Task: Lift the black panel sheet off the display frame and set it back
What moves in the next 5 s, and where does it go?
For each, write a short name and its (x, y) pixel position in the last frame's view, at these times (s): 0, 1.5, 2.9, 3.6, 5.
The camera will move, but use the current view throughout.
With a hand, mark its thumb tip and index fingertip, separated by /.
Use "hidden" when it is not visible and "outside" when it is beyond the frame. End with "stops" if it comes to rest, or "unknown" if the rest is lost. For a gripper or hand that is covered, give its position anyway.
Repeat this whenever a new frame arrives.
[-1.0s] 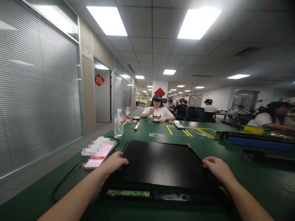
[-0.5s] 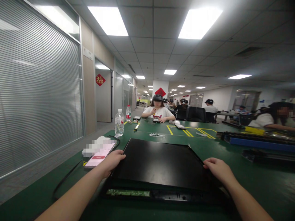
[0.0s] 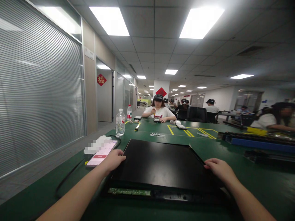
black display frame with green circuit board: (162, 169) (162, 169) (162, 169) (162, 169) (161, 162)
left hand: (126, 157)/(127, 158) (123, 160)/(123, 160) (119, 161)/(126, 159) (124, 157)/(128, 152) (128, 149)/(126, 146)
right hand: (207, 163)/(205, 164) (207, 161)/(205, 163) (208, 160)/(205, 163) (208, 160)/(205, 160) (213, 169)/(207, 166)

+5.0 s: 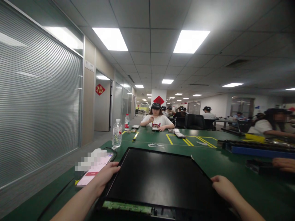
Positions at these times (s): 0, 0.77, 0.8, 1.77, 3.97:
black panel sheet: (159, 176) (160, 174) (160, 174) (161, 165) hidden
black display frame with green circuit board: (159, 180) (160, 179) (160, 179) hidden (160, 190)
left hand: (123, 167)/(121, 162) (127, 167)/(129, 162) (127, 167)/(129, 163) (125, 154)/(126, 147) (122, 180)/(128, 170)
right hand: (215, 186)/(209, 183) (216, 184)/(210, 183) (216, 184)/(210, 183) (210, 167)/(207, 168) unknown

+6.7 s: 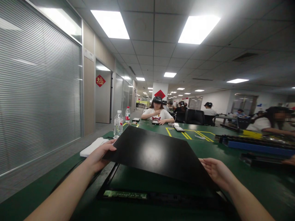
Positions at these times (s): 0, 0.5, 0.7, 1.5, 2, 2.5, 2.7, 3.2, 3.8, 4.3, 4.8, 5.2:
black panel sheet: (157, 152) (155, 154) (155, 154) (159, 158) (159, 161) (159, 161) (159, 162) stops
left hand: (116, 150)/(122, 141) (120, 147)/(123, 138) (122, 147)/(125, 138) (126, 152)/(126, 142) (125, 154)/(125, 147) (127, 156)/(126, 149) (126, 157)/(126, 150) (124, 157)/(125, 153) (123, 154)/(125, 154) (122, 156)/(124, 155) stops
right hand: (202, 161)/(199, 160) (202, 160)/(201, 157) (203, 160)/(201, 156) (205, 160)/(205, 159) (204, 161)/(204, 160) (205, 161)/(204, 161) (204, 163)/(204, 162) (204, 164)/(203, 164) (204, 164)/(202, 164) (204, 164)/(202, 165) (206, 167)/(202, 166) (207, 168)/(202, 166)

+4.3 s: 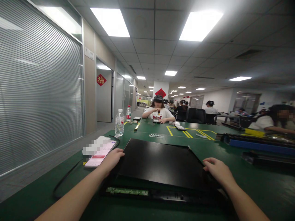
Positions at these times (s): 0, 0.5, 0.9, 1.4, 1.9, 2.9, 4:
left hand: (123, 154)/(126, 152) (124, 154)/(126, 152) (124, 155)/(127, 152) (124, 155)/(128, 151) (126, 153)/(129, 150) (124, 160)/(125, 161) (128, 172)/(133, 160)

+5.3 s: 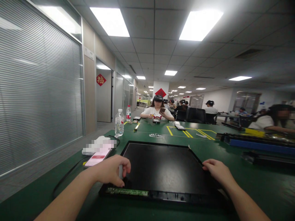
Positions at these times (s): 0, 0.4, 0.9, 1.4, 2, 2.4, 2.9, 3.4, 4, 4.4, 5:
left hand: (121, 186)/(128, 175) (118, 187)/(128, 176) (118, 187)/(128, 175) (118, 186)/(127, 176) (118, 186)/(126, 177) (119, 186)/(126, 177) (118, 186)/(126, 178) (122, 164)/(125, 161) (114, 163)/(122, 161) (114, 163)/(123, 160) (114, 162)/(122, 158)

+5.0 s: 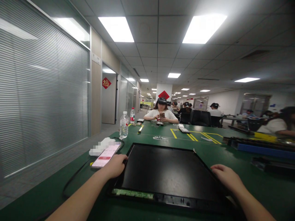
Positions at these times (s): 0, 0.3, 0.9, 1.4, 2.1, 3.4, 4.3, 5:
black panel sheet: (167, 169) (167, 169) (165, 167) (165, 167) (164, 167) (162, 161) (164, 161) (165, 162)
black display frame with green circuit board: (167, 171) (167, 171) (167, 171) (167, 171) (164, 170) (163, 164) (163, 168) (165, 170)
left hand: (122, 164)/(129, 160) (123, 160)/(129, 154) (108, 144)/(114, 135) (121, 150)/(126, 149) (118, 161)/(125, 157) (124, 143)/(124, 139) (128, 151)/(129, 148) (130, 153)/(133, 148)
right hand: (214, 169)/(211, 170) (212, 171)/(208, 171) (209, 168)/(205, 168) (208, 169)/(204, 169) (207, 169)/(204, 169) (206, 168)/(203, 168) (209, 168)/(206, 168) (210, 168)/(208, 168)

